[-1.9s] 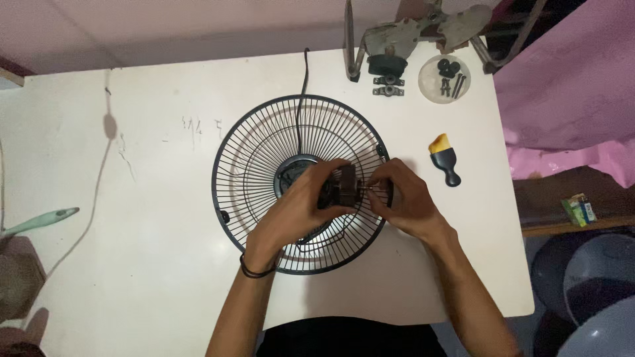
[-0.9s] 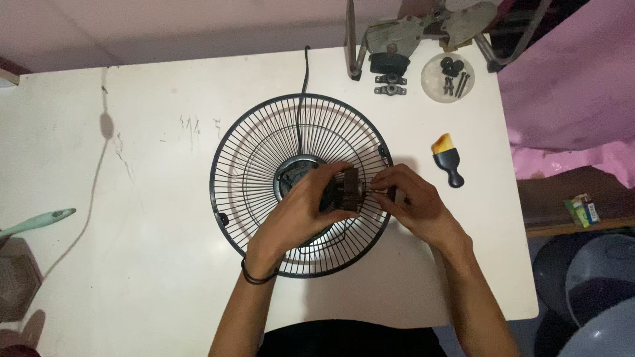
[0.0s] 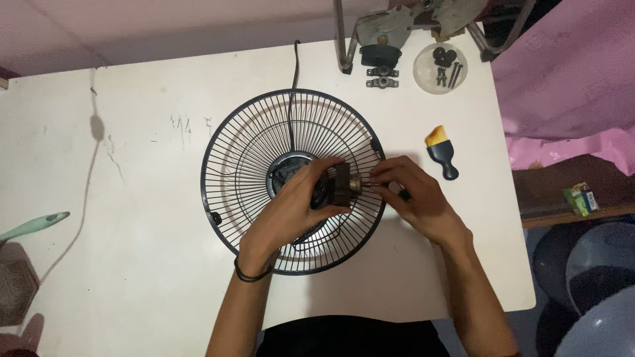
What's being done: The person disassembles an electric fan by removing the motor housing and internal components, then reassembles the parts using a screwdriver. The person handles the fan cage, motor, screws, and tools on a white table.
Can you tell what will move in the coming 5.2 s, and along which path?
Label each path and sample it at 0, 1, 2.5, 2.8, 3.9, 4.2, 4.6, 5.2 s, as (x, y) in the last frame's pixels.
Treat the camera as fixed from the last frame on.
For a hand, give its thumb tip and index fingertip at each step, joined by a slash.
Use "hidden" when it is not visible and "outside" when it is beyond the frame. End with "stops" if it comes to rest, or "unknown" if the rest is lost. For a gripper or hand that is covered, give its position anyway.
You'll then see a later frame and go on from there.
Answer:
dark motor stator block: (338, 185) (350, 185) (353, 189) stops
metal rotor with shaft: (355, 184) (392, 161) (393, 167) (401, 154) (487, 89) (485, 95) stops
left hand: (352, 216)/(338, 160) (359, 216)/(357, 164) (379, 177)/(379, 171) (385, 156)/(385, 153) (468, 73)/(479, 69) (470, 85)/(484, 70) (476, 97)/(484, 72) (479, 98)/(482, 72)
right hand: (375, 194)/(375, 180) (412, 166)/(414, 155) (404, 186)/(420, 166) (425, 166)/(426, 158) (504, 103)/(504, 104) (511, 99)/(512, 95) (512, 89)/(508, 86) (508, 88)/(507, 79)

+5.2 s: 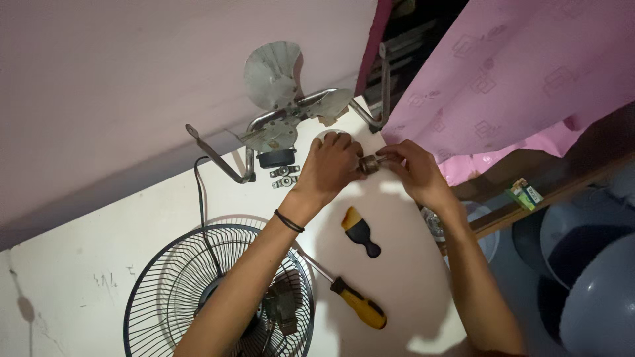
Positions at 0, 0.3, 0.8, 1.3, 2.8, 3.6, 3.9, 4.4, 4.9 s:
dark motor stator block: (283, 305) (283, 305) (283, 305) (283, 305) (290, 295) stops
metal rotor with shaft: (369, 165) (368, 165) (355, 164) stops
yellow and black screwdriver: (352, 297) (352, 297) (352, 297) (352, 297) (352, 297) (354, 286) (350, 279) (263, 281) (166, 289)
left hand: (365, 177)/(358, 155) (364, 177)/(360, 154) (343, 188)/(343, 184) (278, 290)/(278, 281) (289, 350)/(273, 314) outside/(183, 334) outside/(171, 341) outside/(169, 341) (179, 354)/(181, 341)
right hand: (384, 162)/(381, 152) (383, 166)/(383, 153) (380, 188)/(382, 180) (328, 275)/(328, 266) (308, 337)/(293, 291) (362, 300)/(366, 270) (353, 291)/(360, 263) (270, 293)/(272, 254) (166, 301)/(155, 254)

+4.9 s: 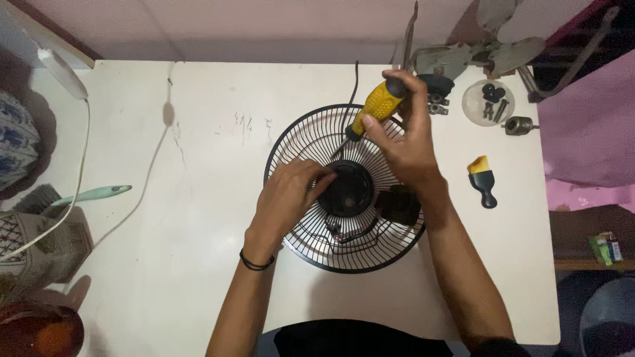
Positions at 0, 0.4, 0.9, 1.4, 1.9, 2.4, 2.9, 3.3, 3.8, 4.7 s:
yellow and black screwdriver: (372, 112) (370, 112) (359, 118) (354, 120) (354, 122) (339, 134) (334, 128) (336, 129) (335, 136) (336, 143)
left hand: (329, 178)/(330, 172) (328, 176)/(328, 170) (319, 171)/(318, 162) (323, 175)/(318, 167) (322, 176)/(316, 169) (322, 173)/(318, 165) (305, 149)/(306, 135) (325, 152)/(329, 132) (329, 157)/(338, 137) (332, 162)/(337, 141)
right hand: (367, 121)/(388, 77) (367, 124)/(386, 84) (354, 134)/(371, 93) (350, 136)/(366, 97) (351, 138)/(368, 99) (333, 159)/(348, 116) (330, 142)/(340, 110) (334, 151)/(340, 118) (334, 158)/(330, 126) (335, 165)/(345, 113)

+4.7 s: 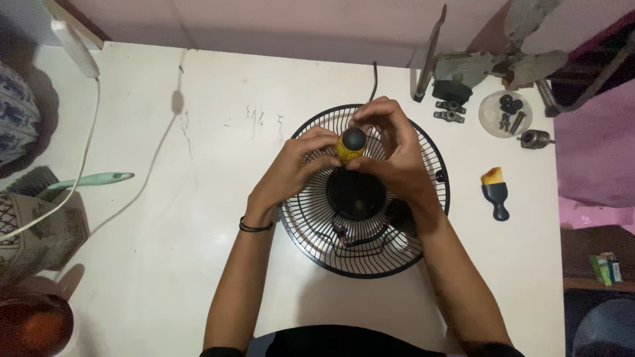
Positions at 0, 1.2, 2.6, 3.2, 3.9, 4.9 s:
yellow and black screwdriver: (349, 147) (345, 146) (335, 146) (337, 145) (332, 141) (337, 141)
right hand: (345, 168)/(358, 115) (345, 166)/(351, 131) (338, 166)/(329, 131) (331, 172)/(343, 125) (331, 170)/(336, 116) (332, 164)/(342, 119)

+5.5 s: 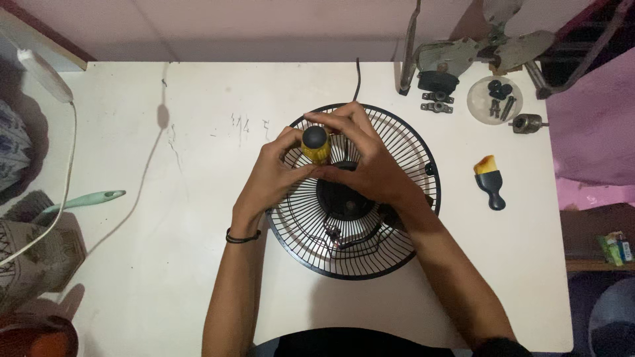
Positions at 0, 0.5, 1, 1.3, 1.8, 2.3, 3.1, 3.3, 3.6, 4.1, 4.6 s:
yellow and black screwdriver: (316, 146) (312, 137) (316, 141) (322, 138) (324, 142) (318, 148) (322, 147) (322, 141) (325, 137) stops
left hand: (325, 172)/(322, 148) (320, 169)/(325, 142) (327, 173)/(328, 141) (323, 168)/(325, 142) (325, 173)/(330, 147) (327, 175)/(326, 148) (332, 184)/(328, 148) (314, 187)/(321, 154) (312, 188)/(312, 167) (314, 179)/(312, 156) (313, 172)/(314, 159)
right hand: (313, 179)/(311, 123) (320, 158)/(321, 115) (317, 164)/(320, 115) (319, 164)/(324, 115) (316, 170)/(323, 120) (312, 175)/(321, 129) (312, 173)/(320, 126) (317, 162)/(328, 120) (321, 158)/(325, 118) (314, 163)/(321, 120) (318, 155)/(324, 115)

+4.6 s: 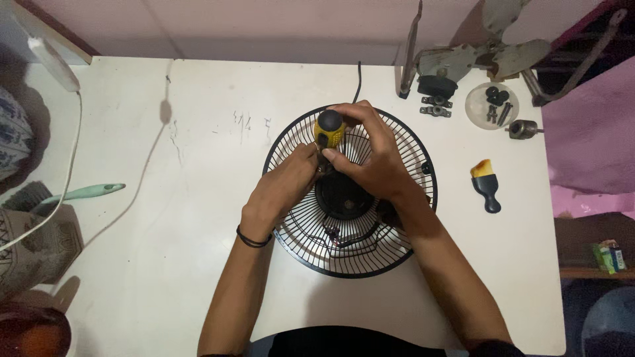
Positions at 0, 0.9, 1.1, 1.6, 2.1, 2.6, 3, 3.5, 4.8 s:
yellow and black screwdriver: (328, 132) (385, 104) (407, 101) (476, 131) (482, 198) (459, 221) (457, 221) (462, 226) (464, 213)
small screw: hidden (332, 164) (338, 167) (384, 193) (435, 223) (466, 221) (469, 205) (478, 195) (488, 145)
left hand: (319, 169)/(319, 156) (331, 166)/(330, 161) (333, 170)/(335, 165) (379, 192)/(380, 187) (432, 223)/(429, 215) (462, 219)/(459, 213) (467, 204)/(466, 200) (479, 192)/(472, 189) (489, 138)/(486, 138)
right hand: (325, 152)/(333, 112) (398, 104)/(413, 73) (430, 100)/(432, 74) (506, 128)/(514, 98) (498, 189)/(501, 177) (467, 210)/(476, 201) (460, 213)/(476, 202) (477, 206)/(484, 195) (489, 151)/(491, 148)

